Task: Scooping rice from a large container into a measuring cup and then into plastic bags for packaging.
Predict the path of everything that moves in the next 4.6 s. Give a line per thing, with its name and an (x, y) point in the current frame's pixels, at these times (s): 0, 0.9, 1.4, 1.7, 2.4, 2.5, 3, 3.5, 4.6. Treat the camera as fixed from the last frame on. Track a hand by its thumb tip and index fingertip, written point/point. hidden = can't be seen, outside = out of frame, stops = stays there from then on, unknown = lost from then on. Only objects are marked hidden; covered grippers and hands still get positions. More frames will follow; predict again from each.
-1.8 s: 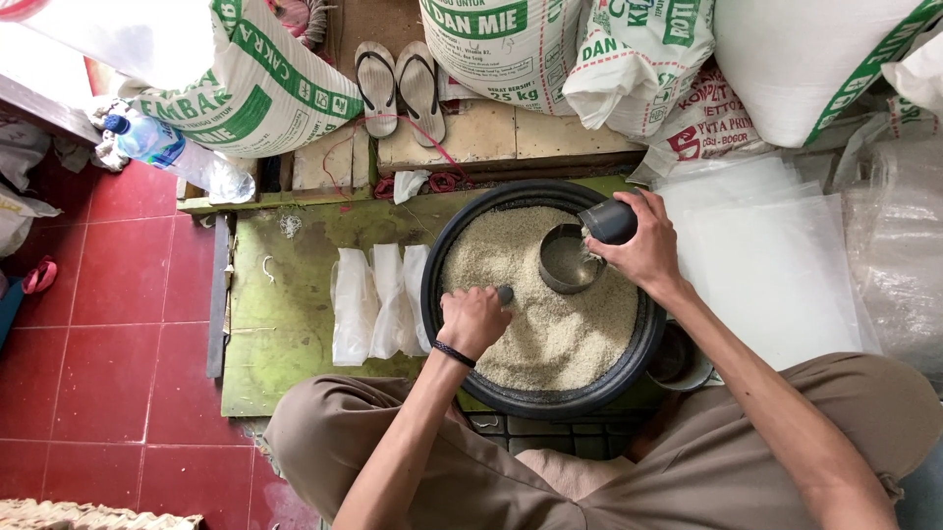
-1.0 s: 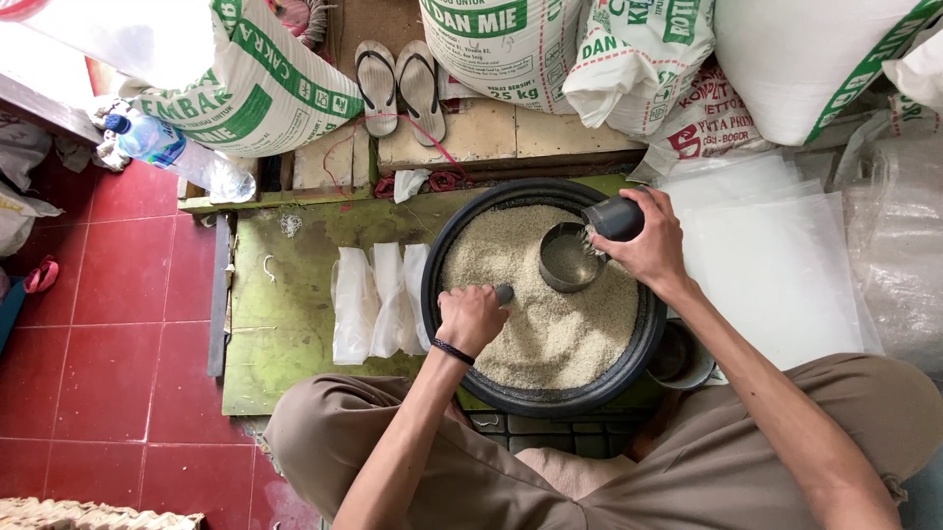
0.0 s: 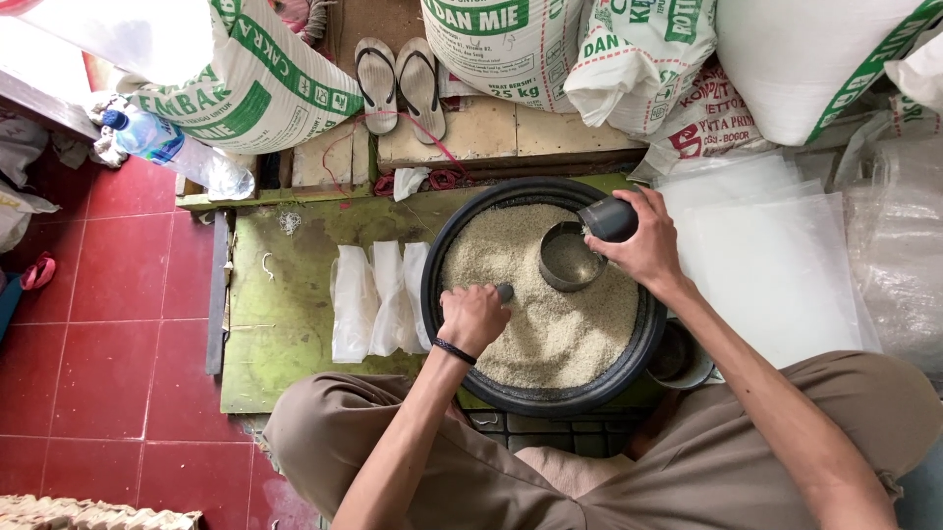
dark gray scoop cup: (609, 219) (593, 220) (593, 219) (593, 219) (590, 221) (587, 225) (588, 231) (594, 232) (597, 232)
right hand: (585, 240)/(614, 195) (575, 244)/(596, 196) (573, 243)/(596, 196) (573, 243)/(595, 195) (573, 247)/(590, 198) (573, 250)/(587, 201) (575, 255)/(586, 205) (582, 258)/(591, 208) (586, 260)/(594, 209)

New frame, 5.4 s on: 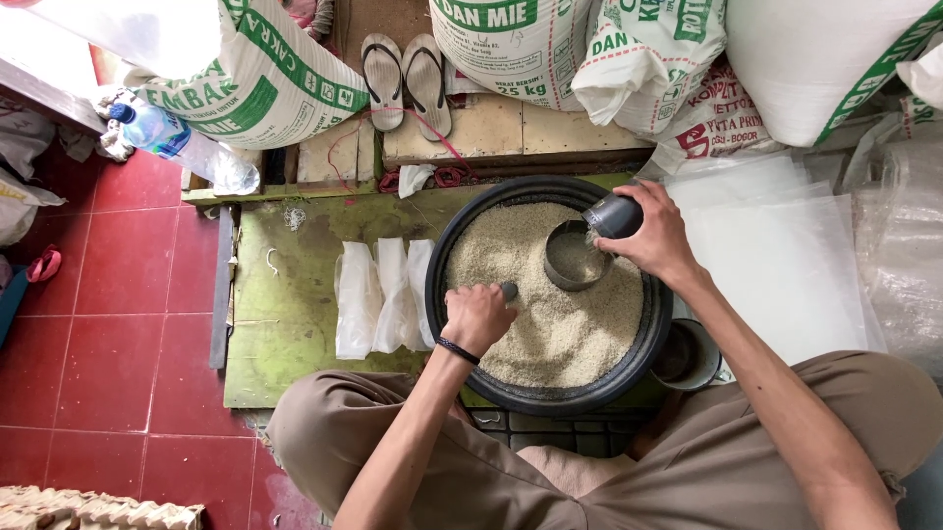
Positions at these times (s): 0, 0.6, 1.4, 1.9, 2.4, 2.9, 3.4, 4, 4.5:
right hand: (599, 243)/(617, 193) (587, 237)/(605, 186) (586, 242)/(598, 191) (587, 243)/(599, 192) (582, 245)/(596, 194) (578, 245)/(593, 194) (587, 255)/(598, 202) (599, 253)/(611, 193) (599, 256)/(607, 196)

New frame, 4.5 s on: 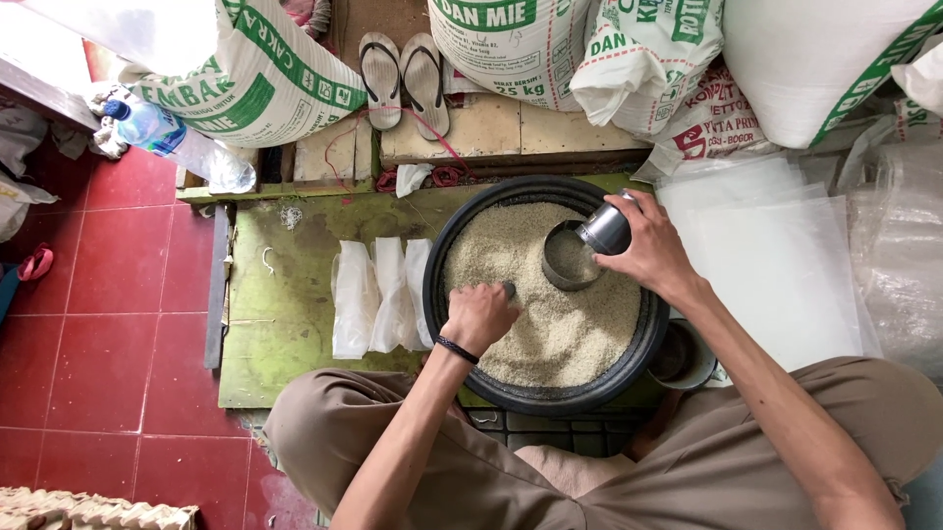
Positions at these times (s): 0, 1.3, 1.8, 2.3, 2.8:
dark gray scoop cup: (607, 228) (609, 206) (605, 215) (602, 218) (576, 287)
gray plastic pipe: (505, 291) (494, 300) (496, 298) (505, 289) (486, 302)
left hand: (517, 316)/(499, 304) (476, 323)/(477, 317) (474, 322)/(477, 318) (508, 307)/(504, 292) (581, 285)/(558, 272)
right hand: (600, 257)/(608, 196) (595, 238)/(606, 181) (593, 247)/(589, 197) (596, 250)/(596, 195) (595, 286)/(586, 247)

